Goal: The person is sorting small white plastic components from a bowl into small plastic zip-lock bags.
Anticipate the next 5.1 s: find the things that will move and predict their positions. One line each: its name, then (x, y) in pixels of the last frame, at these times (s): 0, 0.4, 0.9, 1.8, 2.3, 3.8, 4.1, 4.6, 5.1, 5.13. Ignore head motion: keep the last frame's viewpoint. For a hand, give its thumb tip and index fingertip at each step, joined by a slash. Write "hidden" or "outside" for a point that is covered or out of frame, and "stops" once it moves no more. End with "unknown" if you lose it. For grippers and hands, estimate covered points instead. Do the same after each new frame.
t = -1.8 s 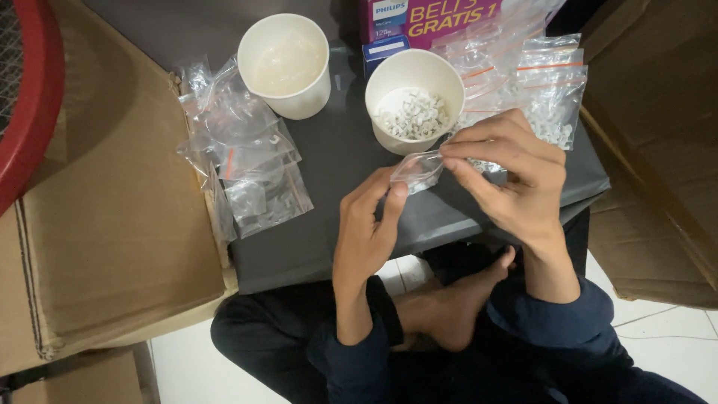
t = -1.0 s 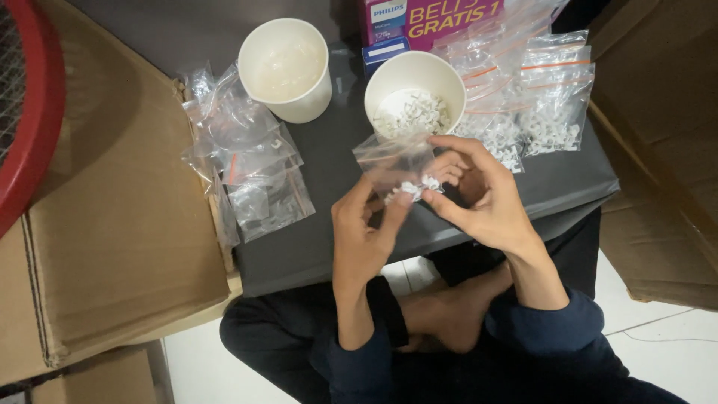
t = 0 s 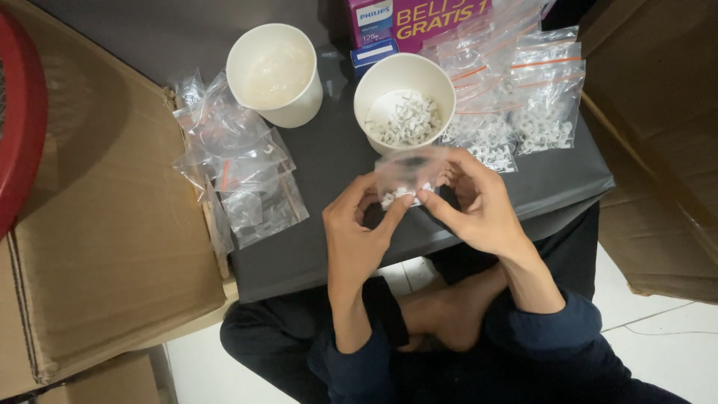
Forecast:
left hand: (412, 195)/(397, 178) (411, 195)/(398, 177) (417, 201)/(399, 177) (412, 199)/(405, 188) (411, 199)/(395, 181) (371, 179)/(382, 168) (376, 180)/(388, 170) stops
right hand: (414, 191)/(418, 152) (417, 200)/(419, 152) (423, 196)/(433, 149) (425, 196)/(432, 151) (420, 203)/(428, 149) (421, 135)/(389, 94) (416, 129)/(395, 116) (416, 119)/(397, 116) (405, 111)/(385, 103) (405, 110)/(385, 100)

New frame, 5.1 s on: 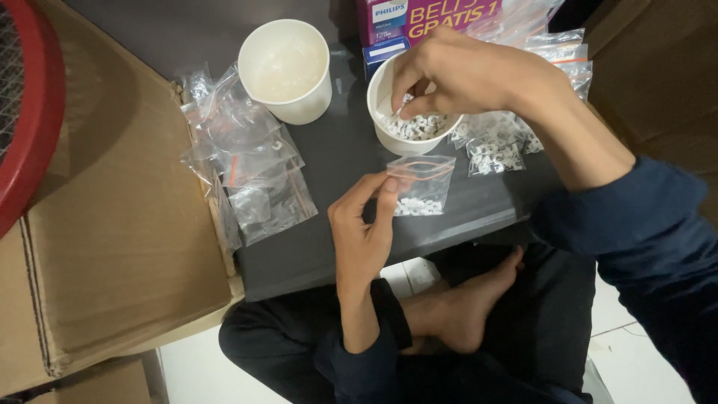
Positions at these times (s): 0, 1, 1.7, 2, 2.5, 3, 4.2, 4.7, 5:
white cable clip with nail: (404, 104) hidden hidden hidden hidden hidden (459, 167) stops
left hand: (397, 184)/(405, 174) (395, 179)/(412, 175) (394, 183)/(411, 177) (394, 184)/(411, 181) (391, 184)/(410, 180) (385, 179)/(400, 174) (383, 186)/(388, 177) (394, 190)/(398, 180) (392, 184)/(407, 177)
right hand: (419, 112)/(400, 102) (448, 170)/(437, 161) (453, 174)/(447, 169) (453, 174)/(452, 168) (465, 173)/(453, 173) (454, 178)/(449, 177) (399, 43)/(364, 26) (464, 186)/(461, 162) (462, 169)/(457, 165)

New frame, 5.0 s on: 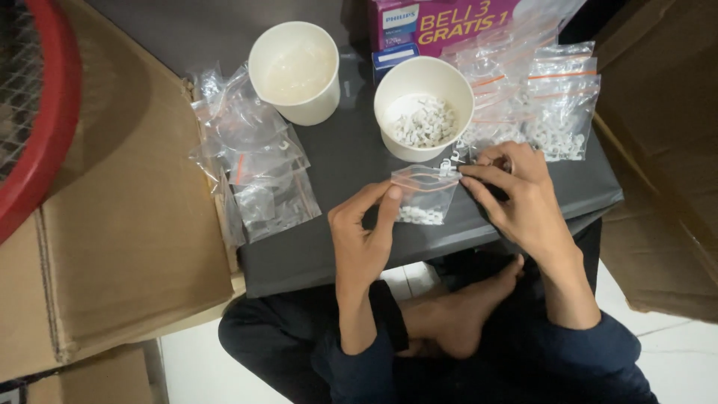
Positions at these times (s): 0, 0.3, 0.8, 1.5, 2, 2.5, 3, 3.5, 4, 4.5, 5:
small open zip-lock bag of white clips: (424, 196) (423, 198) (425, 199) (435, 198) (437, 199) (410, 186) (409, 188) (422, 190) (431, 193) (432, 195) (416, 187)
white cable clip with nail: (461, 172) (467, 174) (485, 147) (482, 156) (464, 175) hidden hidden hidden hidden hidden hidden
white cable clip with nail: hidden hidden hidden (447, 165) (447, 165) (447, 165) (444, 171) (450, 160) (483, 159) (456, 180) hidden
left hand: (394, 187)/(409, 180) (392, 189)/(407, 184) (400, 189)/(415, 187) (408, 191)/(422, 188) (413, 197)/(427, 190) (378, 183)/(396, 178) (378, 182)/(393, 180) (393, 186)/(411, 184) (407, 191)/(423, 189) (409, 192)/(422, 188) (385, 183)/(402, 180)
right hand: (464, 174)/(460, 170) (474, 172)/(466, 169) (491, 139)/(479, 143) (481, 159)/(498, 136) (468, 176)/(476, 172) (478, 156)/(459, 160) (438, 170)/(439, 166) (451, 156)/(444, 156) (485, 163)/(494, 154) (457, 178)/(465, 178) (482, 157)/(457, 168)

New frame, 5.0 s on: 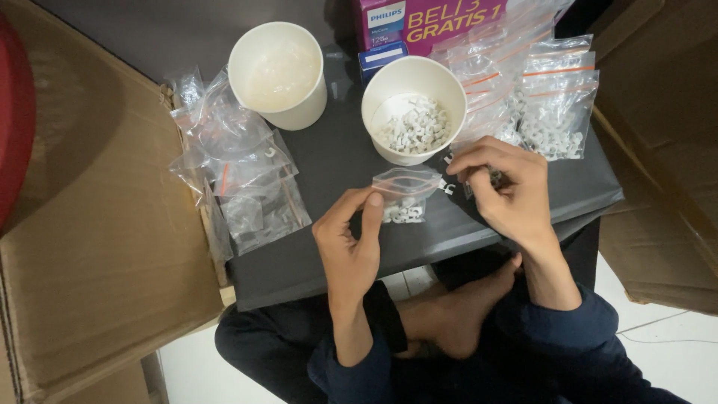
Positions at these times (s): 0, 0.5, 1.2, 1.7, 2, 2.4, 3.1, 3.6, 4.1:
small open zip-lock bag of white clips: (405, 195) (405, 196) (401, 194) (403, 196) (420, 195) (425, 199) (390, 192) (406, 198) (407, 202)
white cable clip with nail: (449, 159) (450, 154) (447, 151) (452, 151) (472, 165) (450, 184) hidden hidden hidden
white cable clip with nail: hidden hidden (432, 179) (432, 179) (432, 179) (432, 179) (432, 179) (433, 181) (455, 162)
left hand: (373, 192)/(391, 188) (374, 191)/(388, 184) (387, 192)/(386, 188) (381, 191)/(396, 179) (406, 203)/(403, 189) (413, 210)/(411, 195) (361, 191)/(372, 179) (398, 197)/(402, 198) (403, 201)/(398, 169)
right hand: (475, 160)/(448, 172) (453, 158)/(449, 153) (448, 152)/(442, 147) (453, 146)/(455, 144) (479, 158)/(482, 152) (455, 180)/(464, 181) (436, 188)/(425, 176) (434, 186)/(425, 178) (457, 160)/(461, 151)

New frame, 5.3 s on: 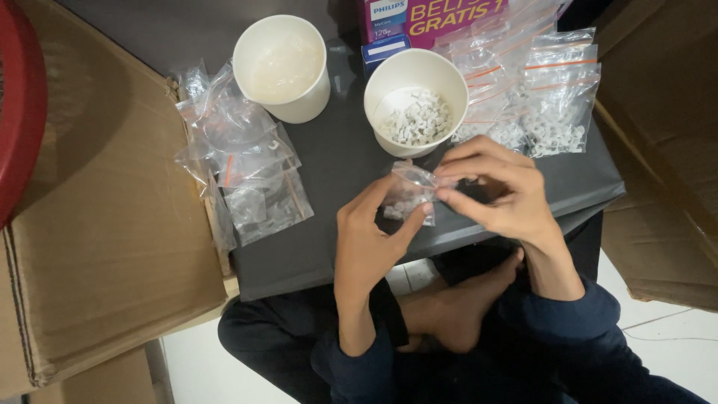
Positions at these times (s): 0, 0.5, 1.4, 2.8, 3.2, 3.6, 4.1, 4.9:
small open zip-lock bag of white clips: (412, 194) (384, 180) (382, 182) (418, 200) (414, 200) (411, 197) (391, 186) (419, 200)
white cable clip with nail: (440, 177) (440, 177) (428, 175) (444, 190) (437, 191) hidden hidden hidden
white cable clip with nail: (443, 182) (443, 182) (443, 182) (443, 182) (443, 182) (435, 181) (428, 180) (452, 184)
left hand: (430, 207)/(414, 173) (395, 186)/(386, 175) (380, 175)/(397, 174) (426, 206)/(430, 183) (426, 204)/(432, 181) (418, 199)/(426, 181) (385, 187)/(396, 172) (426, 207)/(432, 184)
right hand: (438, 191)/(439, 175) (432, 178)/(424, 172) (429, 171)/(423, 168) (451, 181)/(459, 185) (442, 181)/(447, 189) (442, 194)/(435, 189) (435, 177)/(428, 177) (456, 180)/(468, 188)

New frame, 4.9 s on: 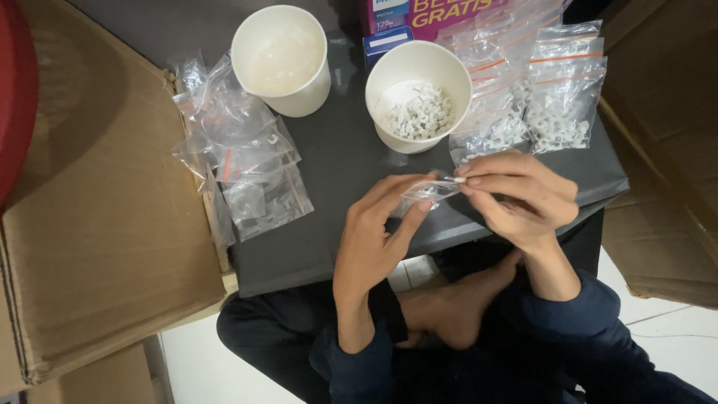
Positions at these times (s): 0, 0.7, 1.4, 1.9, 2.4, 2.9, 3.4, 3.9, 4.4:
small open zip-lock bag of white clips: (423, 195) (423, 196) (421, 193) (423, 191) (406, 181) (400, 181) (409, 196) (406, 190) (412, 182)
sealed zip-lock bag of white clips: (478, 148) (478, 148) (478, 148) (478, 148) (478, 148) (478, 148) (485, 149) (502, 126) (506, 135)
left hand: (430, 202)/(436, 179) (431, 202)/(437, 179) (427, 196)/(433, 175) (436, 208)/(430, 185) (420, 194)/(412, 178) (412, 191)/(404, 161) (411, 197)/(411, 163) (418, 191)/(415, 167) (424, 194)/(413, 181)
right hand: (461, 175)/(473, 184) (455, 185)/(467, 188) (464, 185)/(459, 176) (456, 167)/(463, 158) (491, 151)/(479, 152) (515, 145)/(511, 132) (462, 171)/(472, 159) (487, 143)/(487, 145) (534, 145)/(496, 136)

